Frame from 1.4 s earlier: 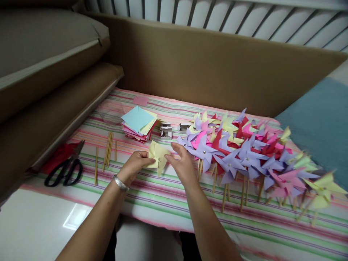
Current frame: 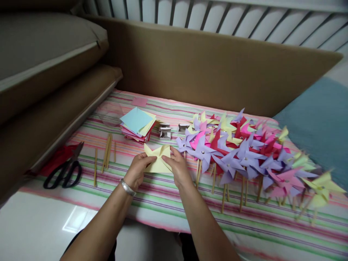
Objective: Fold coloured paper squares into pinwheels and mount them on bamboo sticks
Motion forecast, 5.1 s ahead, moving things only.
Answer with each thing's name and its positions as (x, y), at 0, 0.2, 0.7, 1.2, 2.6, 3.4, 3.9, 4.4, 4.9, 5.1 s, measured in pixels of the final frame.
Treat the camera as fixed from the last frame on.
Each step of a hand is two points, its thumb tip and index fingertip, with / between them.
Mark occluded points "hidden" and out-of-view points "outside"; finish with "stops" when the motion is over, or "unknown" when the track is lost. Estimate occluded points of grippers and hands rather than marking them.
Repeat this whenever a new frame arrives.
yellow paper pinwheel: (158, 159) (148, 153) (148, 155) (154, 157) (154, 159) (162, 174) (162, 160) (148, 153) stops
left hand: (159, 157)/(159, 155) (149, 152)/(148, 151) (149, 154)/(150, 153) (159, 158)/(157, 159) (159, 161)/(158, 161) (163, 173)/(162, 172) (166, 160)/(165, 157) (149, 152)/(149, 151) (145, 151)/(146, 150) (146, 151)/(147, 150)
right hand: (162, 155)/(165, 146) (166, 155)/(166, 144) (156, 164)/(153, 165) (158, 159)/(159, 161) (160, 159)/(159, 160) (162, 173)/(158, 158) (164, 158)/(167, 148) (163, 157)/(164, 147) (158, 164)/(152, 160) (157, 163)/(152, 161)

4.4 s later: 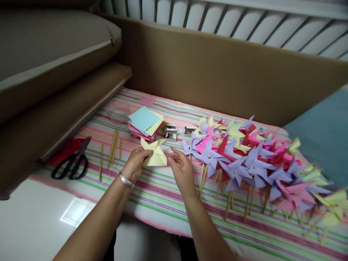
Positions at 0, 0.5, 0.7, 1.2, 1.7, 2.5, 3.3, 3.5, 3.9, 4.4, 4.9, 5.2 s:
yellow paper pinwheel: (154, 152) (151, 151) (152, 151) (151, 151) (155, 152) (159, 157) (159, 158) (162, 158) (104, 127) (104, 132) (108, 136) (109, 135)
left hand: (156, 151)/(155, 150) (152, 150)/(152, 150) (153, 151)/(153, 149) (152, 151)/(152, 149) (158, 154)/(157, 153) (164, 159)/(164, 157) (165, 160)/(164, 158) (163, 159)/(163, 157) (108, 129)/(104, 132) (103, 131)/(104, 132) (108, 134)/(110, 135) (110, 135)/(111, 134)
right hand: (170, 158)/(171, 148) (163, 164)/(158, 160) (163, 164)/(158, 161) (163, 164)/(159, 159) (164, 161)/(162, 162) (166, 160)/(165, 162) (167, 161)/(165, 162) (172, 158)/(170, 156) (176, 147)/(174, 145) (164, 134)/(167, 133) stops

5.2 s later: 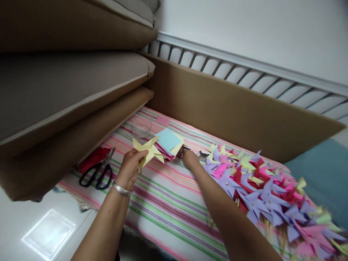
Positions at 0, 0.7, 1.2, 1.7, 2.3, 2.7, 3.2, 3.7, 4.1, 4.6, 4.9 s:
yellow paper pinwheel: (148, 150) (151, 152) (155, 154) (178, 162) (196, 171) (194, 172) (195, 173) (196, 177) stops
small metal pin: hidden (178, 191) (176, 186) (200, 176) (200, 178) stops
left hand: (150, 151)/(149, 150) (154, 153)/(149, 155) (157, 154)/(151, 159) (182, 163)/(179, 159) (202, 174)/(200, 170) (201, 174)/(198, 171) (201, 176)/(198, 173) (203, 180)/(202, 176) stops
right hand: (181, 155)/(183, 154) (181, 188)/(177, 185) (180, 188)/(175, 189) (203, 177)/(200, 178) (202, 178)/(199, 178) (201, 178)/(199, 178) (201, 178)/(199, 179) (200, 180)/(201, 181) stops

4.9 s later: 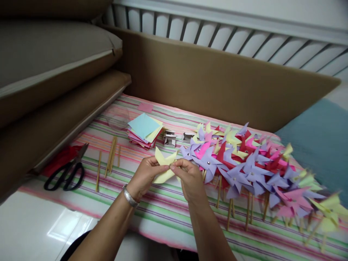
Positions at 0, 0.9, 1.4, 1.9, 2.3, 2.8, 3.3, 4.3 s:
yellow paper pinwheel: (165, 165) (152, 174) (107, 210) (154, 186) (178, 171) (180, 169) (176, 169) (176, 170)
bamboo stick: (98, 171) (98, 171) (103, 171) (161, 152) (178, 167) (181, 168) (176, 170) (176, 170)
left hand: (171, 166)/(172, 160) (150, 178)/(153, 168) (100, 245)/(128, 226) (151, 186)/(154, 187) (175, 171)/(176, 171) (172, 165)/(178, 165) (168, 164)/(173, 165) (167, 165)/(173, 165)

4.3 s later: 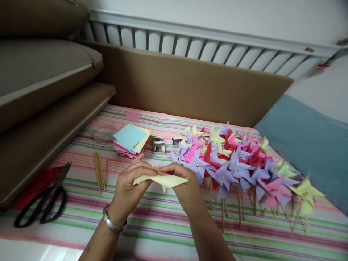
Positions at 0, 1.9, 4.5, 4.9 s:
yellow paper pinwheel: (163, 181) (153, 173) (177, 165) (177, 165)
bamboo stick: (166, 179) hidden (171, 200) (171, 200)
left hand: (154, 176)/(159, 176) (151, 175)/(145, 171) outside (92, 200)/(97, 191)

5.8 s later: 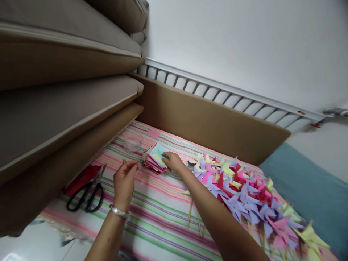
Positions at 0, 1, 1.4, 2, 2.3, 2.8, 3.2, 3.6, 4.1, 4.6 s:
light blue paper square: (160, 152) (162, 171) (171, 173) (184, 171) (177, 175) (169, 175) (171, 176) (172, 174) (170, 176) (176, 178)
left hand: (138, 164)/(137, 162) (158, 171)/(157, 166) (168, 173)/(167, 170) (174, 175)/(170, 170) (178, 175)/(180, 174) (166, 174)/(166, 169) (167, 173)/(169, 167) (172, 176)/(171, 169) (173, 176)/(169, 171) (179, 180)/(178, 176)
right hand: (163, 159)/(161, 156) (183, 181)/(180, 176) (183, 184)/(181, 176) (194, 180)/(193, 180) (184, 185)/(180, 182) (180, 188)/(176, 179) (178, 189)/(172, 188) (179, 187)/(174, 186) (177, 189)/(173, 188) (179, 185)/(178, 187)

